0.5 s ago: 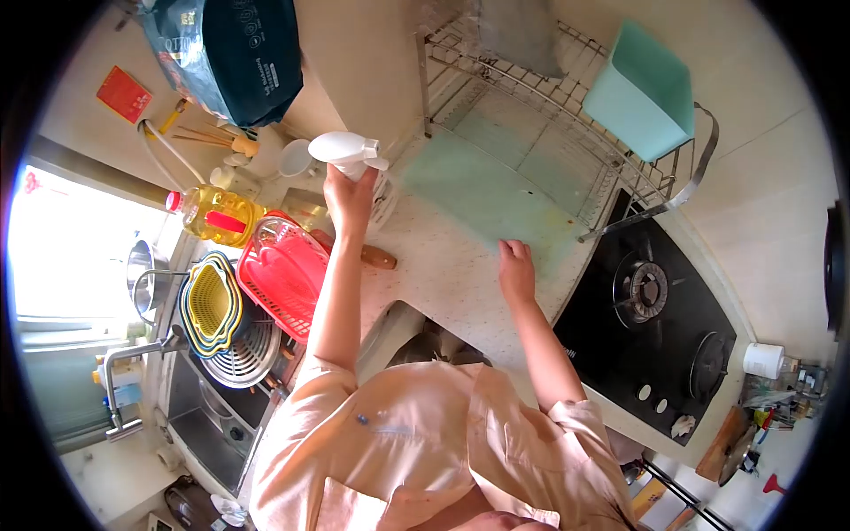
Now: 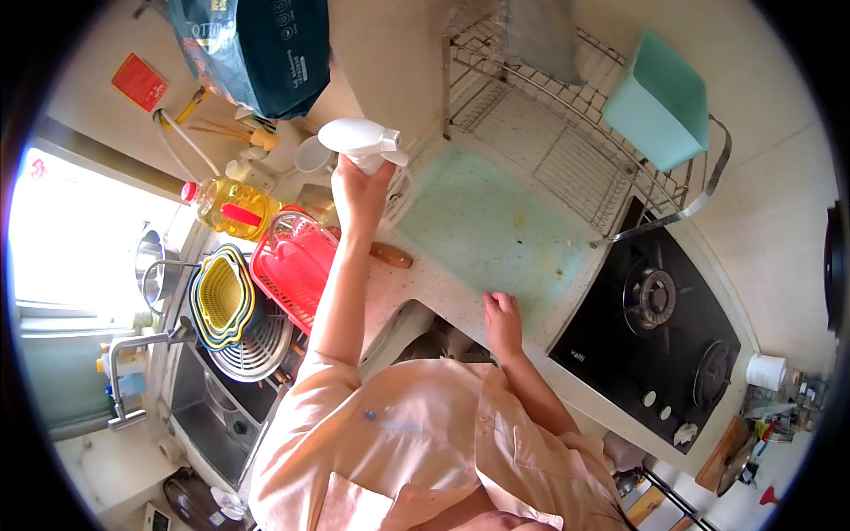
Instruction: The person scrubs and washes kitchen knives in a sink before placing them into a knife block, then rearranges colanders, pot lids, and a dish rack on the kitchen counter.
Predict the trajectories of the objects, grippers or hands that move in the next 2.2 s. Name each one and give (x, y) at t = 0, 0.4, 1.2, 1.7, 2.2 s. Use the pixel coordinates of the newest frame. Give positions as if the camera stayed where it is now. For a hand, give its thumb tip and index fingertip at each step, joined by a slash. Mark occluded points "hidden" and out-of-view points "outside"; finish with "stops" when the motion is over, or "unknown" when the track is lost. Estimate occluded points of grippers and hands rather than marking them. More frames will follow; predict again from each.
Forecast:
white spray bottle: (363, 153) (382, 149) (366, 183) (142, 298) (154, 215)
pale green translucent cutting mat: (491, 234) (491, 254) stops
left hand: (393, 156)/(375, 144) (403, 153)/(384, 141) (387, 191)/(360, 168) (116, 274)/(116, 269) (142, 198)/(137, 211)
right hand: (487, 308)/(486, 294) (481, 333)/(482, 317) (491, 343)/(493, 325) (472, 338)/(470, 321) (443, 345)/(444, 327)

